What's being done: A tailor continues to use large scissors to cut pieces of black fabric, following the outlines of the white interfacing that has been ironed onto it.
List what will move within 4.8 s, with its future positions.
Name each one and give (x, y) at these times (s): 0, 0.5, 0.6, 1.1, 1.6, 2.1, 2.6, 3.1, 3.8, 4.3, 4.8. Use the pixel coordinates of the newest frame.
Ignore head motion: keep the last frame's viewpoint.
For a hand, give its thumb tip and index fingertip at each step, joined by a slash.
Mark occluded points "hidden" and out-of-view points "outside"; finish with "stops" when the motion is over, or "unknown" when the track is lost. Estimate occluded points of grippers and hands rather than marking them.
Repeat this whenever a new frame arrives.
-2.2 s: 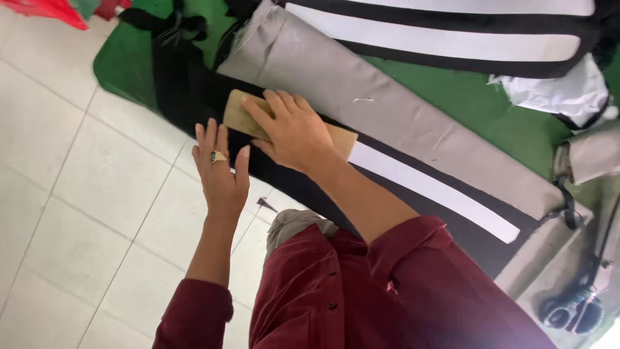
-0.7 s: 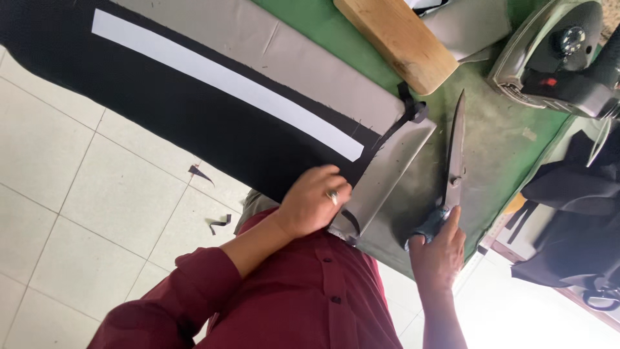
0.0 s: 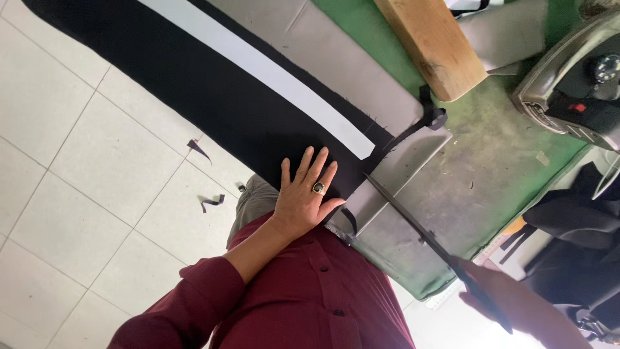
large scissors with blue handles: (428, 238) (410, 215) (410, 213) (399, 202) (350, 161) (298, 125) (247, 94) (194, 60) (116, 9) outside outside
left hand: (344, 204)/(336, 168) (344, 204)/(332, 166) (345, 204)/(333, 165) (334, 195)/(314, 151) (296, 157)/(251, 104) (295, 157)/(244, 102) (206, 92)/(144, 45) (201, 97)/(134, 42) (109, 32)/(82, 5) (68, 8)/outside outside
right hand: (463, 299)/(449, 267) (450, 270)/(445, 261) (448, 271)/(448, 264) (426, 247)/(424, 239) (396, 218)/(399, 206) (362, 186)/(367, 178) (332, 159)/(334, 151) (296, 128)/(286, 132) (243, 101)/(251, 92) (214, 89)/(217, 76) (185, 93)/(189, 84)

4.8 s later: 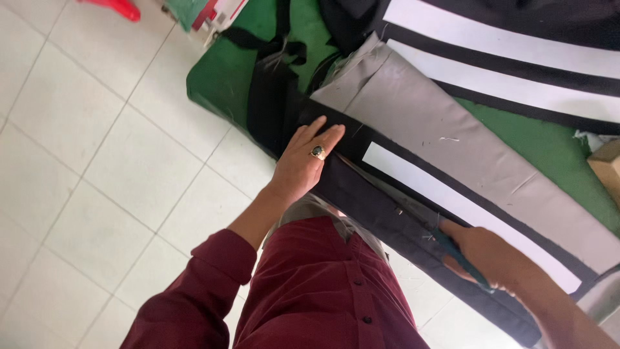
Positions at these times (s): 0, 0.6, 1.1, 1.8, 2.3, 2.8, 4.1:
large scissors with blue handles: (409, 208) (330, 223) (309, 207) (417, 236) (612, 346) (580, 346) (539, 341)
plain black fabric remnant: (373, 208) (373, 208) (373, 208) (373, 208) (335, 193) outside hidden
left hand: (323, 153)/(341, 133) (315, 136)/(333, 120) (312, 144)/(330, 121) (377, 232)/(396, 228) (361, 220)/(362, 225) outside (525, 307)/(551, 275)
right hand: (448, 261)/(441, 248) (312, 285)/(321, 271) (272, 255)/(280, 251) (374, 284)/(382, 269) outside/(555, 348) outside outside

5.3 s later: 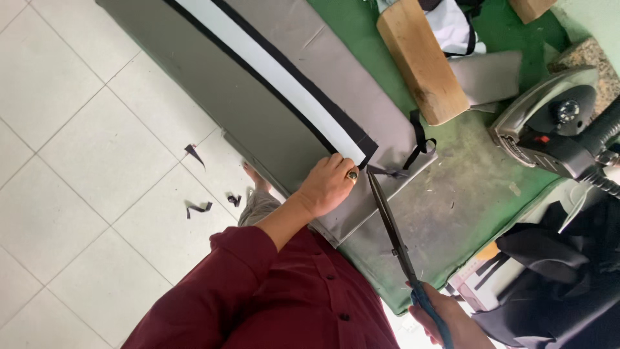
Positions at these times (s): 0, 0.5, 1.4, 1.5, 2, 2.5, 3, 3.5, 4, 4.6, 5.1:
large scissors with blue handles: (400, 251) (401, 272) (377, 231) (376, 229) (380, 229) (368, 209) (363, 200) (356, 188) (347, 173) (347, 191) (334, 177)
black fabric piece with one white strip: (271, 70) (277, 104) (285, 114) (285, 114) (286, 112) (285, 111) (275, 101) (266, 91) (265, 93) (264, 104) (261, 102)
left hand: (351, 173)/(348, 183) (328, 205)/(321, 199) (334, 190)/(316, 203) (335, 188)/(315, 202) (336, 186)/(312, 203) (313, 155)/(306, 164) (310, 157)/(304, 162) (311, 161)/(312, 171) (310, 158)/(288, 175) (293, 141)/(265, 158) (292, 145)/(270, 161)
right hand: (428, 285)/(411, 286) (422, 332)/(412, 312) (391, 282)/(392, 271) (391, 282)/(388, 262) (400, 282)/(397, 270) (384, 260)/(392, 256) (380, 254)/(387, 248) (378, 239)/(374, 229) (369, 223)/(365, 217) (363, 240)/(374, 237) (345, 229)/(350, 220)

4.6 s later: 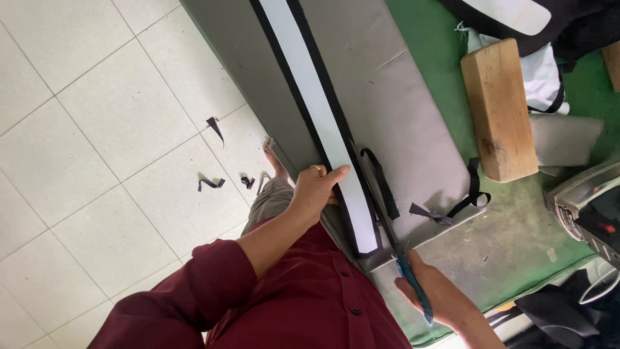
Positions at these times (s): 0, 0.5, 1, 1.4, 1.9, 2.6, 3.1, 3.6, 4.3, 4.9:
large scissors with blue handles: (387, 228) (377, 211) (371, 199) (366, 190) (360, 176) (353, 158) (348, 149) (337, 122) (330, 92) (316, 62)
left hand: (348, 172)/(316, 184) (346, 175)/(319, 187) (346, 175)/(315, 186) (345, 176)/(316, 187) (344, 176)/(318, 186) (310, 107)/(298, 119) (308, 106)/(294, 119) (308, 108)/(287, 125) (308, 109)/(300, 126) (307, 110)/(296, 125)
right hand: (396, 284)/(408, 282) (381, 270)/(387, 260) (379, 258)/(383, 257) (376, 254)/(384, 248) (370, 238)/(378, 234) (368, 224)/(376, 220) (365, 218)/(372, 213) (360, 178)/(362, 189) (345, 162)/(348, 159) (329, 128)/(333, 127)

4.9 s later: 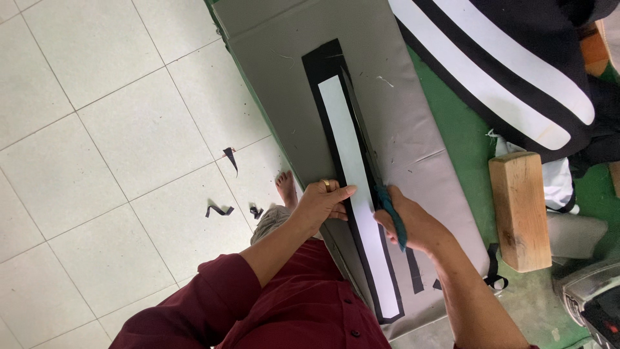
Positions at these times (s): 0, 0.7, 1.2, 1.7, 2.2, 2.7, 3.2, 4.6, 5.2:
large scissors with blue handles: (371, 160) (368, 135) (365, 121) (434, 145) (455, 172) stops
black fabric piece with one white strip: (359, 194) (360, 193) (360, 193) (363, 196) (349, 189) (349, 189) (349, 189) (354, 193) (310, 138)
curled black fabric scrap: (493, 274) (493, 274) (493, 274) (496, 281) (500, 289) (504, 297) (479, 292) hidden hidden
small black fabric scrap: (438, 284) (438, 284) (438, 284) (438, 284) (438, 284) (484, 297) (456, 279) hidden hidden
long thin black fabric offcut: hidden hidden (358, 103) (358, 103) (388, 109) (470, 173) outside hidden hidden
left hand: (353, 193)/(340, 203) (355, 192)/(336, 204) (355, 191)/(339, 202) (356, 195)/(346, 209) (373, 195)/(375, 189) (407, 201)/(395, 205) (447, 300)/(456, 293) (318, 46)/(323, 28) outside
right hand: (376, 217)/(377, 214) (374, 196)/(380, 192) (372, 183)/(377, 176) (422, 199)/(444, 186) (464, 237)/(484, 212) (499, 315)/(505, 312) (476, 311)/(479, 298) (388, 284)/(386, 280) (350, 215)/(354, 219)

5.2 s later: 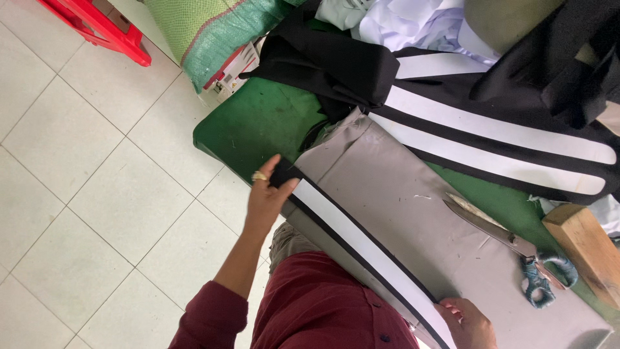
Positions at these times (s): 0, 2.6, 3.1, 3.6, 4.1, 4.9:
large scissors with blue handles: (516, 243) (516, 243) (516, 243) (516, 243) (579, 278) outside
black fabric piece with one white strip: (373, 258) (279, 105) (279, 105) (279, 105) (279, 105) hidden
black fabric with three white strips: (489, 118) (466, 214) (418, 221) (395, 210) (419, 229) (426, 242)
left hand: (296, 187)/(280, 162) (338, 168)/(315, 173) (294, 172)/(281, 177) (319, 207)/(301, 213) (443, 320)/(403, 307) outside
right hand: (439, 312)/(442, 312) outside (519, 339)/(519, 339) (564, 314)/(578, 297) (560, 311)/(580, 269) outside

